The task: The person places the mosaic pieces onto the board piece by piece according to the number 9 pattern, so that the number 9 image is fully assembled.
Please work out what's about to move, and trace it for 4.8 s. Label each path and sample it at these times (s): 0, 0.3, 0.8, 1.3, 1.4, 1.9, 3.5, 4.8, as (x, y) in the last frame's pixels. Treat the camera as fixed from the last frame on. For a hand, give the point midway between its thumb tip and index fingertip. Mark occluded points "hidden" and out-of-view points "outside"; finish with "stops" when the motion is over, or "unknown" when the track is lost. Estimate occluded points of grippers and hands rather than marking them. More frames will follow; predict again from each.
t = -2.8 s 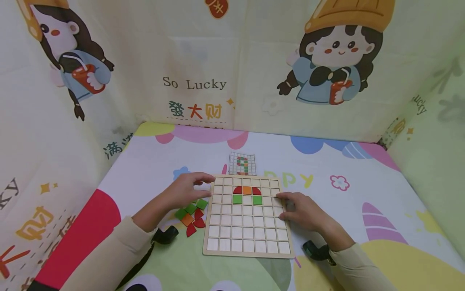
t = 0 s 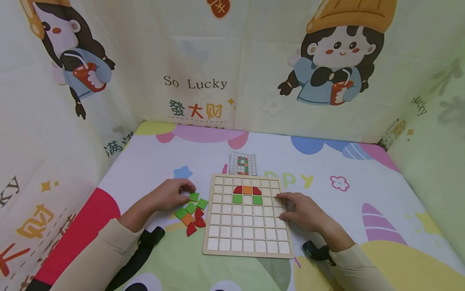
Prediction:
green square tile: (194, 196) (194, 196) (195, 193) (207, 193) (212, 192) (228, 191) (255, 199) (256, 207)
left hand: (190, 196) (190, 197) (191, 194) (203, 193) (208, 194) (225, 194) (254, 201) (256, 209)

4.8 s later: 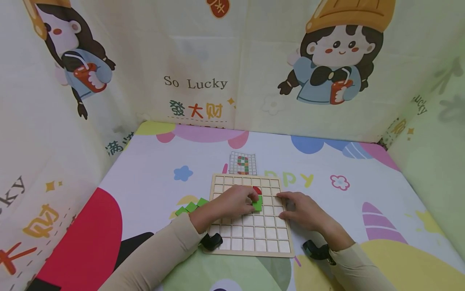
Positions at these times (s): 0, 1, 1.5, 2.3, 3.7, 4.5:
left hand: (256, 208) (257, 210) (257, 211) (258, 211) (247, 201) (226, 195)

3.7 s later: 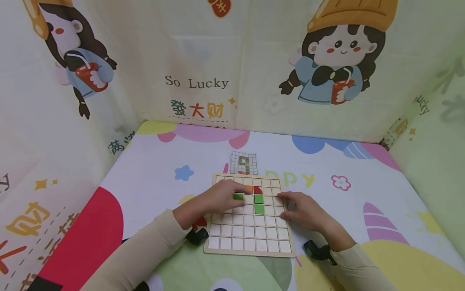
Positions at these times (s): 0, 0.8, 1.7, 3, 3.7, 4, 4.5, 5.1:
left hand: (248, 201) (227, 195) (207, 200) (203, 200) stops

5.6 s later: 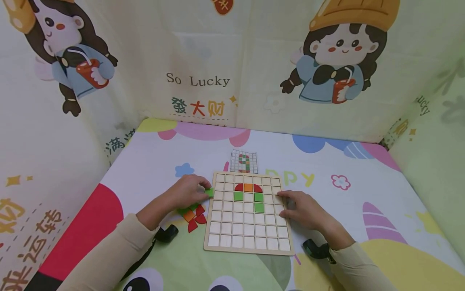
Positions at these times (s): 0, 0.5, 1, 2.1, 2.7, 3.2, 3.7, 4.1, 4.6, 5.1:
green square tile: (210, 193) (220, 194) (233, 195) (248, 201) (249, 205) stops
left hand: (208, 195) (220, 196) (233, 198) (248, 203) (249, 207) stops

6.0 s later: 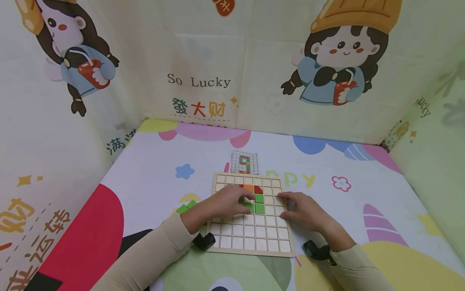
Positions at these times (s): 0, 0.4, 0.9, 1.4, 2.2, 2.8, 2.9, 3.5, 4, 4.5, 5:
left hand: (253, 208) (247, 203) (232, 197) (221, 194) (213, 193) (212, 195) (211, 195) (205, 202) (202, 208) (201, 211) (201, 212)

